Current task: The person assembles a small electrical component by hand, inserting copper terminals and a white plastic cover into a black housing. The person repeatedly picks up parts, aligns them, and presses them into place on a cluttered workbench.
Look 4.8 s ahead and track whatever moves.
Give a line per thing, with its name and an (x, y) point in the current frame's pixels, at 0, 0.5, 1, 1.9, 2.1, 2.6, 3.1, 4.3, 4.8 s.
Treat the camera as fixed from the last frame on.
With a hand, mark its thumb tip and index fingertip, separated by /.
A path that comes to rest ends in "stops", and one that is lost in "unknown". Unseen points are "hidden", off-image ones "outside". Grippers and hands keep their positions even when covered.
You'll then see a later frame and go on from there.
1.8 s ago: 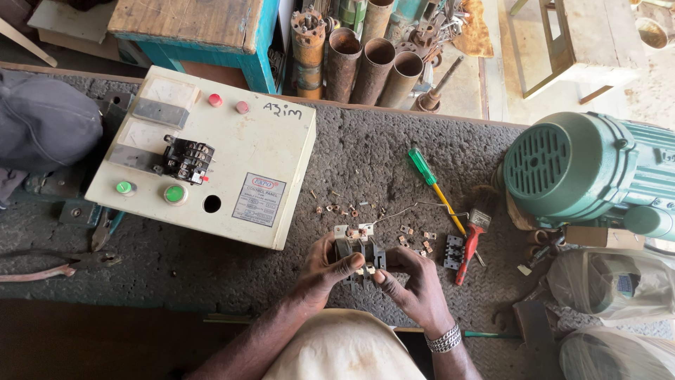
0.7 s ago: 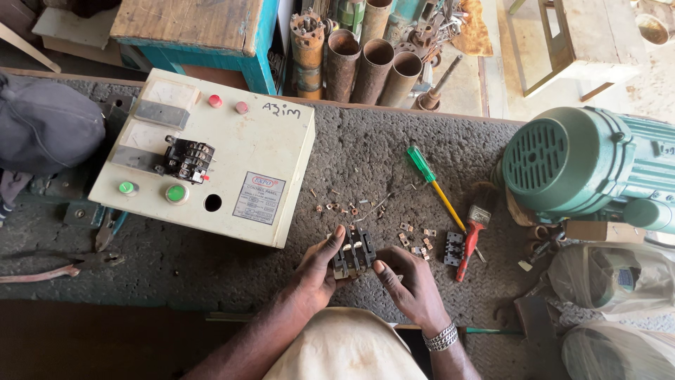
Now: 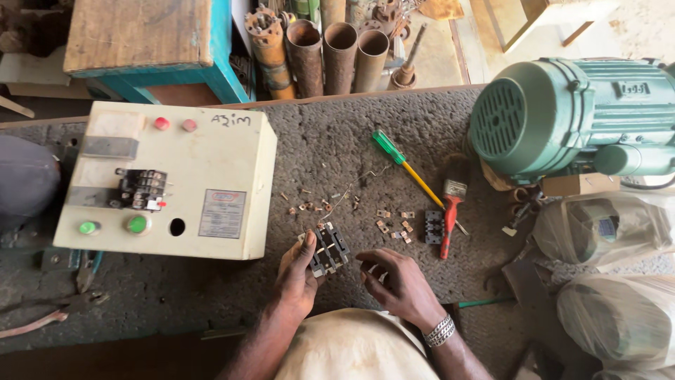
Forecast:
black contactor housing with white plastic base: (327, 250) (361, 253) (338, 257) (306, 241) (301, 227) (309, 232) (292, 259) (291, 280) (311, 248)
left hand: (308, 236)/(322, 238) (359, 266)/(360, 242) (316, 278)/(344, 228) (289, 242)/(310, 234) (284, 233)/(306, 228) (297, 236)/(306, 228) (285, 261)/(293, 253) (284, 282)/(297, 260) (306, 248)/(312, 242)
right hand: (364, 276)/(359, 256) (382, 274)/(373, 233) (342, 292)/(363, 242) (331, 257)/(305, 257) (332, 246)/(308, 243) (326, 252)/(308, 251) (310, 284)/(290, 282) (370, 216)/(369, 209) (353, 210)/(352, 205)

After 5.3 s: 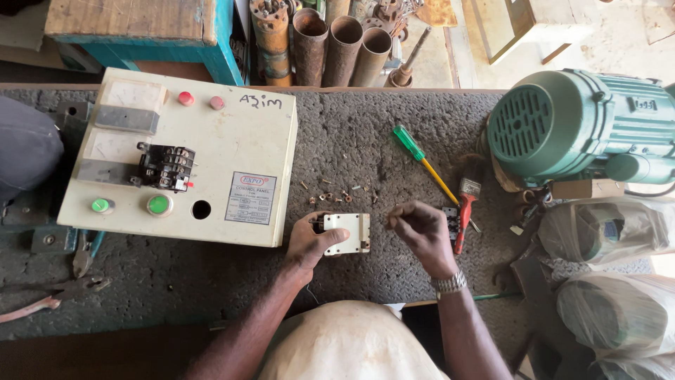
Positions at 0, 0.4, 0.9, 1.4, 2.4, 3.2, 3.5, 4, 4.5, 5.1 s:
left hand: (346, 236)/(342, 226) (346, 238)/(342, 224) (347, 239)/(343, 224) (348, 237)/(345, 225) (348, 232)/(344, 224) (344, 238)/(333, 210) (343, 238)/(331, 214) (345, 237)/(331, 216) (342, 234)/(328, 216) (351, 235)/(335, 214)
right hand: (393, 220)/(391, 215) (373, 229)/(368, 214) (376, 223)/(375, 210) (373, 227)/(371, 215) (399, 226)/(400, 227) (352, 259)/(355, 210) (352, 259)/(355, 213) (346, 260)/(352, 214) (416, 233)/(418, 226) (387, 231)/(384, 226)

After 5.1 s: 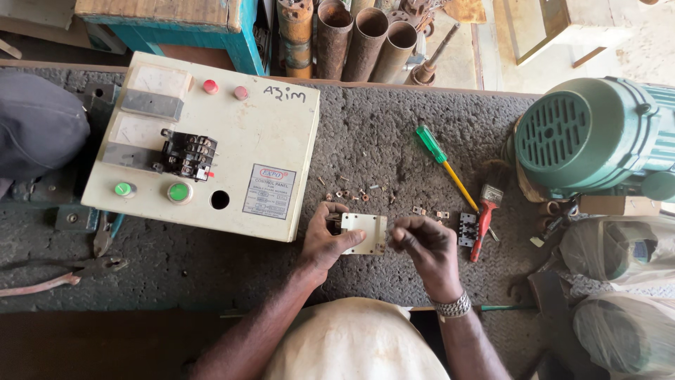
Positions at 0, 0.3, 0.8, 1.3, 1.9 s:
right hand: (399, 233)/(396, 227) (396, 225)/(392, 215) (409, 226)/(409, 218) (371, 226)/(369, 216) (367, 230)/(367, 221)

